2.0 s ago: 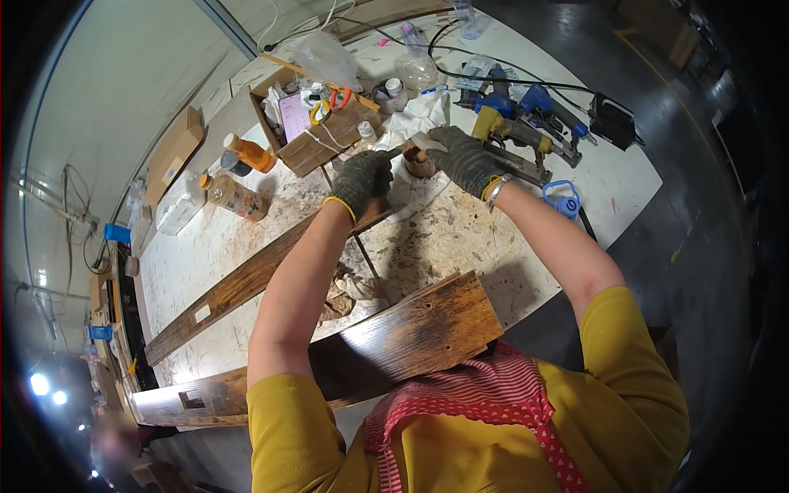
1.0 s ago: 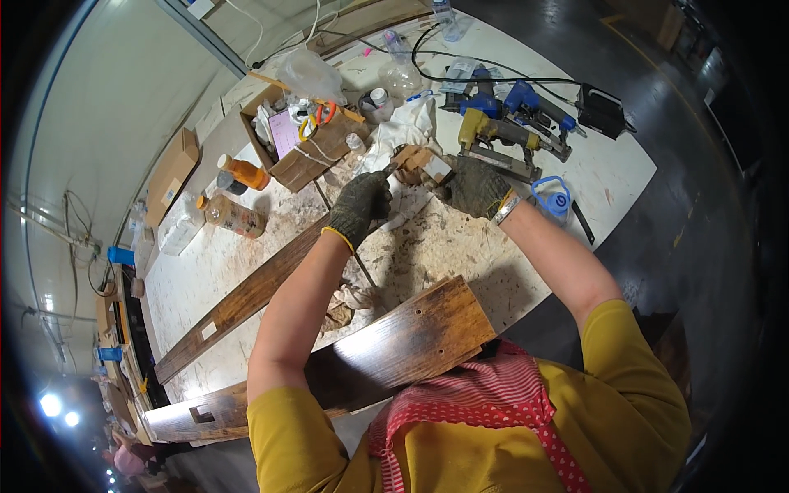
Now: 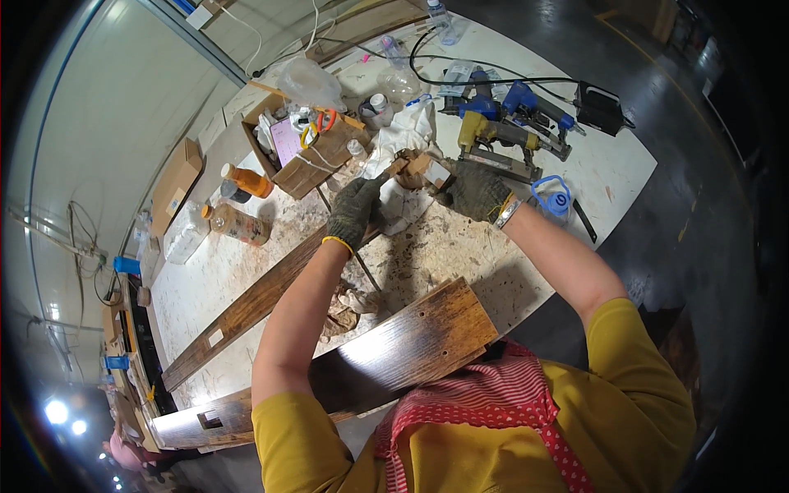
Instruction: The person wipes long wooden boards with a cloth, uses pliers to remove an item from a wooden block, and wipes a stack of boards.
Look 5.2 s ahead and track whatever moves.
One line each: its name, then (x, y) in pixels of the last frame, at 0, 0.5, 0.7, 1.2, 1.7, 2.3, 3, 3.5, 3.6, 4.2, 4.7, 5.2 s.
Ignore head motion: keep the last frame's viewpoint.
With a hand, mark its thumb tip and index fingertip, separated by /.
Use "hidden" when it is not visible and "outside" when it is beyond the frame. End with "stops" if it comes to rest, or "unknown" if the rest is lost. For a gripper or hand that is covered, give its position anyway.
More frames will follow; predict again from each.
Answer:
small white and brown applicator pad: (433, 173) (412, 145) (417, 167) (493, 223) (474, 260) (523, 309) (508, 293) (516, 315) (505, 332) (421, 376) (378, 392) (346, 410)
left hand: (385, 191)/(379, 195) (396, 170)/(385, 172) (390, 171)/(380, 173) (342, 184)/(339, 181) (271, 381)/(267, 370) (266, 374)/(258, 362) (273, 370)/(266, 362) (269, 369)/(261, 362) (271, 371)/(263, 360) (229, 386)/(219, 373) (232, 384)/(221, 370) (181, 395)/(177, 386)
right hand: (440, 157)/(426, 158) (417, 151)/(420, 145) (421, 172)/(423, 163) (503, 244)/(491, 214) (493, 271)/(478, 239) (539, 324)/(518, 301) (522, 308)/(513, 275) (517, 338)/(524, 306) (498, 349)/(508, 324) (425, 390)/(431, 368) (384, 405)/(387, 389) (348, 417)/(345, 409)

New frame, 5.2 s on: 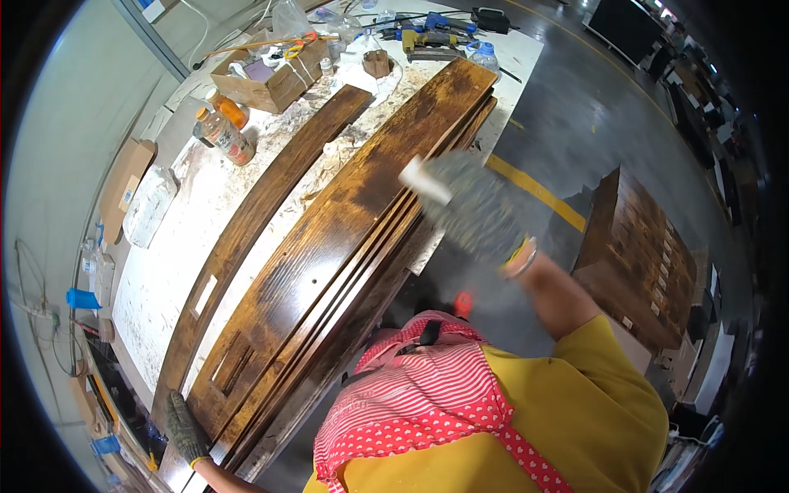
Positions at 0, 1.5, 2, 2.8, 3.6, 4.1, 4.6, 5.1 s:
small white and brown applicator pad: (423, 180) (305, 325) (327, 301) (263, 388) (308, 326) (275, 380) (245, 419) (234, 441)
left hand: (176, 398)/(167, 392) (198, 399)/(186, 383) (183, 442)/(175, 426) (183, 434)/(176, 425) (191, 438)/(175, 424) (192, 440)/(176, 427) (194, 441)/(177, 426) (185, 458)/(169, 442)
right hand: (426, 199)/(424, 170) (314, 341)/(305, 315) (332, 316)/(334, 291) (277, 399)/(266, 384) (303, 339)/(317, 314) (277, 393)/(278, 378) (256, 430)/(246, 420) (248, 451)/(234, 445)

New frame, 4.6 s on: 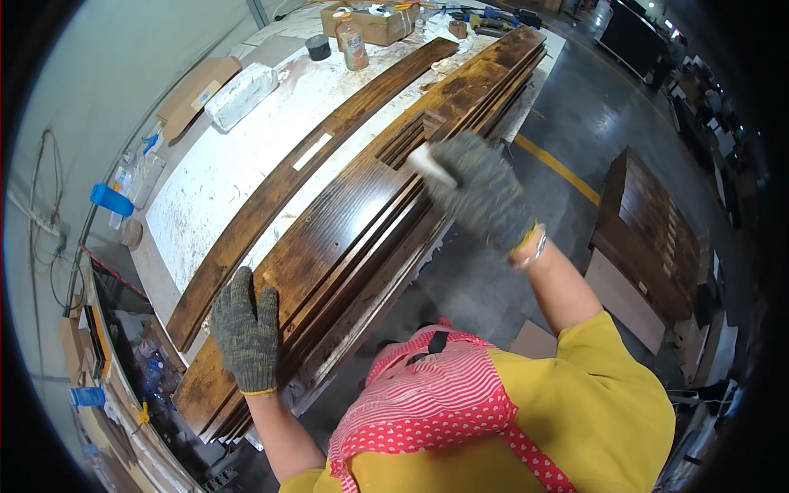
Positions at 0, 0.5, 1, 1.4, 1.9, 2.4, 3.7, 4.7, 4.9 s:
small white and brown applicator pad: (429, 165) (395, 209) (343, 259) (288, 336) (264, 358) (229, 419) (232, 306) (171, 385) (179, 367)
left hand: (269, 290)/(243, 274) (241, 323)/(217, 304) (190, 369)/(184, 361) (195, 364)/(184, 355) (187, 387)/(185, 370) (189, 385)/(187, 367) (202, 399)/(183, 380) (276, 385)/(250, 361) (271, 385)/(242, 362)
right hand: (430, 189)/(432, 163) (400, 238)/(395, 213) (361, 282)/(353, 256) (316, 336)/(304, 315) (284, 363)/(283, 346) (250, 424)/(236, 410) (258, 321)/(237, 304) (173, 389)/(171, 373) (182, 376)/(178, 362)

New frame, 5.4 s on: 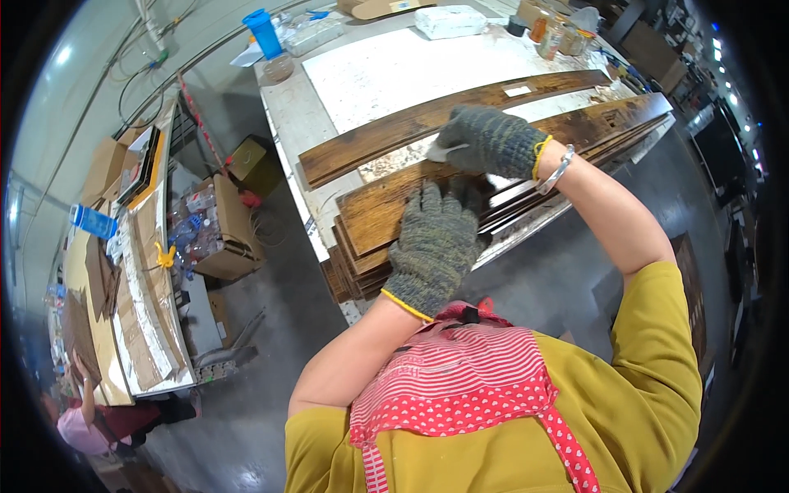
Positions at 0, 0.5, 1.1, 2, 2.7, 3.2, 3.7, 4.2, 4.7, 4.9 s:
small white and brown applicator pad: (441, 152) (457, 146) (558, 115) (558, 118) (571, 115) (592, 107) (614, 97) (616, 102) (636, 89) (624, 102)
left hand: (486, 241)/(467, 197) (475, 244)/(464, 199) (475, 243)/(459, 200) (507, 165)/(498, 158) (541, 162)/(529, 158) (518, 157)/(504, 161) (581, 128)/(573, 125) (581, 121)/(571, 118) (615, 110)/(605, 109) (615, 112)/(605, 112)
right hand: (450, 157)/(447, 146) (467, 149)/(478, 149) (558, 115)/(568, 120) (567, 117)/(562, 115) (582, 110)/(569, 107) (601, 106)/(588, 102) (624, 101)/(620, 99) (622, 102)/(620, 101) (641, 97)/(634, 88) (629, 101)/(619, 96)

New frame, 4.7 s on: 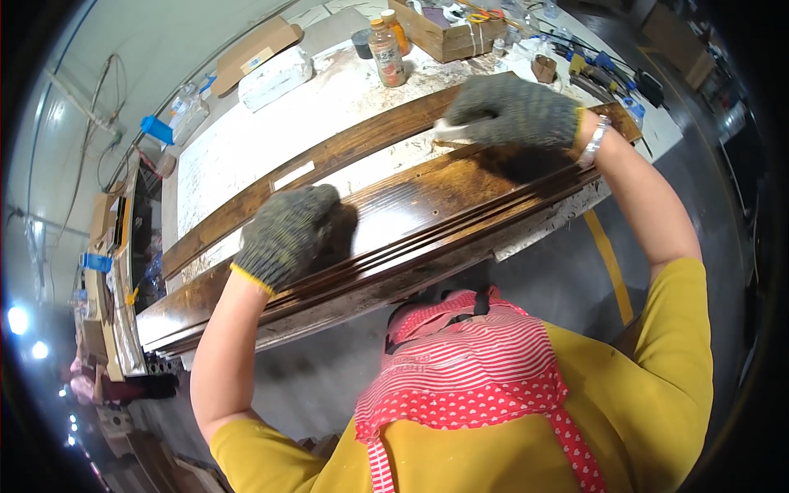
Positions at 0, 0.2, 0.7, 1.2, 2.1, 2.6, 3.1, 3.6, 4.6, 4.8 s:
small white and brown applicator pad: (450, 131) (401, 175) (425, 163) (456, 149) (431, 163) (476, 141) (551, 104) (600, 82) (508, 128) (483, 142)
left hand: (336, 216)/(324, 214) (355, 212)/(342, 211) (355, 220)/(343, 217) (354, 217)/(341, 216) (347, 235)/(336, 224) (349, 226)/(334, 224) (457, 204)/(438, 194) (452, 202)/(436, 194) (436, 231)/(435, 201) (431, 230)/(427, 196)
right hand: (464, 147)/(447, 127) (411, 170)/(406, 157) (444, 159)/(449, 146) (468, 139)/(480, 137) (442, 162)/(448, 154) (487, 148)/(492, 142) (492, 138)/(492, 136) (611, 89)/(606, 83) (510, 130)/(503, 122) (498, 135)/(479, 132)

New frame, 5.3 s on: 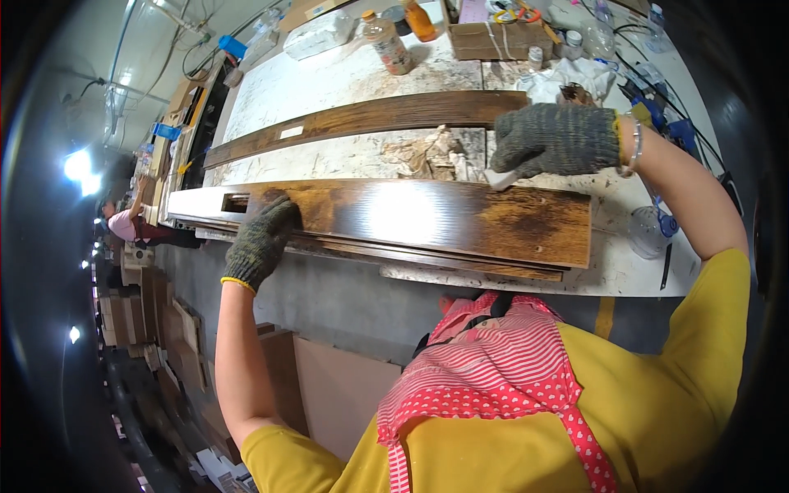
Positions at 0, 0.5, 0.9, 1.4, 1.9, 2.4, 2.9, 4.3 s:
small white and brown applicator pad: (502, 179) (451, 184) (606, 190) (667, 156) (698, 254) (576, 208) (611, 184) (587, 186)
crumpled stained rag: (425, 155) (425, 155) (425, 155) (425, 155) (431, 137) (523, 216) (554, 127) (260, 154)
left hand: (288, 225)/(292, 208) (295, 220)/(294, 204) (284, 225)/(287, 206) (366, 149)/(369, 125) (425, 114)/(424, 105) (554, 208)/(567, 190) (519, 141)/(534, 129) (249, 159)/(244, 155)
right hand: (516, 178)/(501, 164) (453, 192)/(465, 172) (609, 196)/(599, 175) (679, 183)/(668, 156) (698, 262)/(699, 242) (584, 231)/(574, 191) (614, 214)/(613, 176) (585, 214)/(593, 179)

